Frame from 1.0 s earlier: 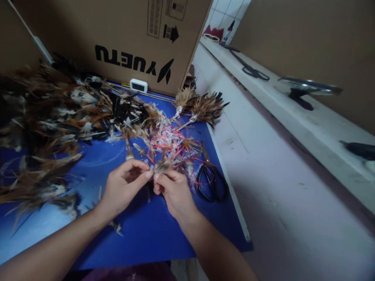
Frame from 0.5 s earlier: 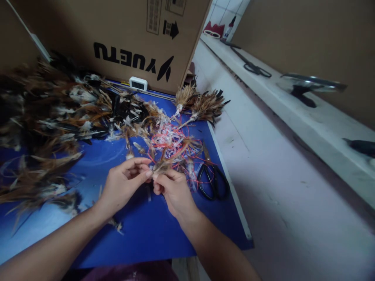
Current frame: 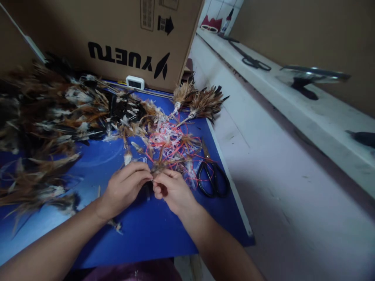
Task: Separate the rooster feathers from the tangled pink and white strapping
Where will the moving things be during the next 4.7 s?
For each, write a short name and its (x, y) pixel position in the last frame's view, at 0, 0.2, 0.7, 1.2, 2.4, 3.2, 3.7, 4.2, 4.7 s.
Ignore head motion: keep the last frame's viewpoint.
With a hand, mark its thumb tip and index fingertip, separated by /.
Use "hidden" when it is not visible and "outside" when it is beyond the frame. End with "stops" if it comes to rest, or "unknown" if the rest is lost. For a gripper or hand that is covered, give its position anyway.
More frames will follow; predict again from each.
small brown feather tuft: (158, 167) (157, 169) (157, 169) (156, 167) (153, 170) (152, 167) (153, 168) (156, 173) (155, 174)
left hand: (146, 176)/(151, 178) (147, 180)/(153, 183) (146, 178)/(151, 181) (149, 175)/(151, 177) (154, 181)/(153, 181) (149, 179)/(152, 180) (149, 182)/(153, 186) (153, 186)/(153, 194) (155, 186)/(153, 193)
right hand: (154, 178)/(156, 181) (154, 181)/(157, 183) (152, 179)/(151, 185) (156, 174)/(158, 173) (159, 179)/(161, 178) (159, 179)/(158, 180) (158, 181)/(149, 176) (159, 187)/(156, 188) (157, 187)/(157, 187)

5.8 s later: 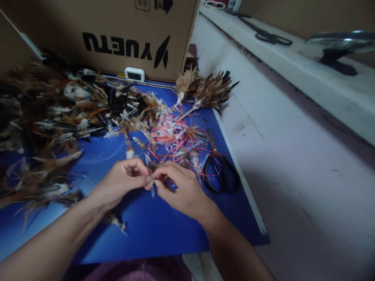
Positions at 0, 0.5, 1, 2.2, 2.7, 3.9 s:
small brown feather tuft: (152, 169) (155, 166) (156, 169) (158, 166) (158, 163) (156, 168)
left hand: (154, 178)/(147, 178) (152, 176)/(147, 177) (151, 176)/(148, 175) (153, 173)/(144, 164) (151, 170)/(139, 161) (148, 168)/(149, 171)
right hand: (160, 180)/(154, 182) (157, 174)/(158, 171) (157, 173)/(153, 171) (158, 171)/(158, 173) (163, 169)/(162, 170) (165, 171)/(160, 169)

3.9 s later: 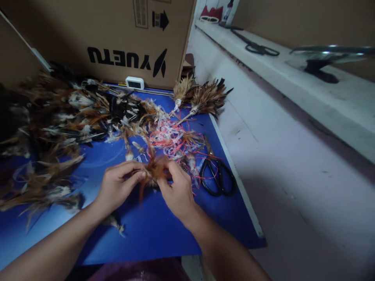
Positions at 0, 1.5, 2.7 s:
small brown feather tuft: (154, 170) (110, 199) (121, 192)
feather tuft with white knotted end: (115, 224) (115, 224) (94, 205)
right hand: (162, 173)/(157, 172) (126, 205)/(126, 211) (125, 209)/(127, 199)

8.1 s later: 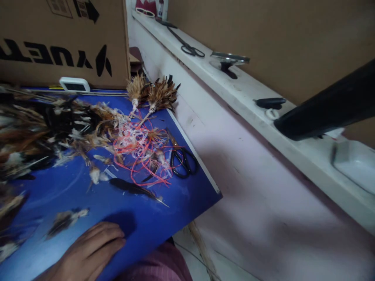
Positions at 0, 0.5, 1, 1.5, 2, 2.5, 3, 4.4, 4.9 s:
smartphone with red case: (223, 197) (160, 188) (143, 184) (140, 189) (142, 192) (145, 196) (149, 197) (151, 200) (150, 200)
left hand: (108, 252)/(125, 243) (119, 191)/(146, 184) (118, 174)/(137, 170) (115, 175)/(131, 171) (116, 178)/(132, 172) (112, 178)/(134, 171) (109, 180)/(132, 171) (105, 184)/(137, 176) (107, 186)/(136, 175)

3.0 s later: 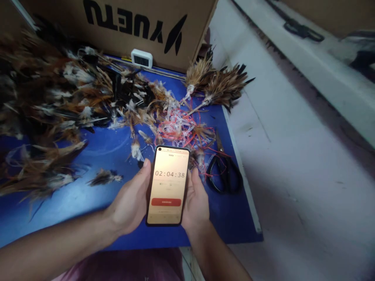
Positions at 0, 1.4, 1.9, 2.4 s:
smartphone with red case: (168, 186) (168, 189) (168, 190) (176, 192)
left hand: (150, 159)/(172, 160) (146, 162)/(177, 167) (148, 165)/(177, 166) (158, 168)/(186, 171)
right hand: (193, 166)/(176, 162) (198, 231)/(172, 214) unknown

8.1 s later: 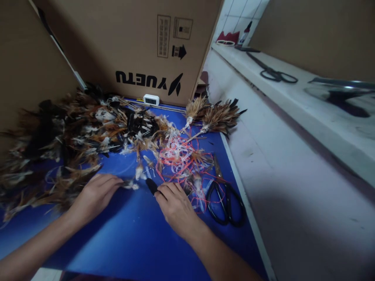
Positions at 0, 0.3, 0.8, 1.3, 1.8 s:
small brown feather tuft: (127, 185) (139, 179) (139, 181) (139, 181) hidden
brown feather tuft with fluffy white base: (139, 167) (139, 167) (138, 158) (142, 159) (143, 176)
left hand: (118, 186)/(124, 184) (130, 175)/(134, 173) (140, 155)/(136, 156) (142, 164)/(139, 171) (147, 183)/(145, 190)
right hand: (158, 199)/(154, 196) (158, 200)/(154, 199) (158, 200)/(154, 199) (163, 192)/(156, 191) (143, 182)/(146, 176)

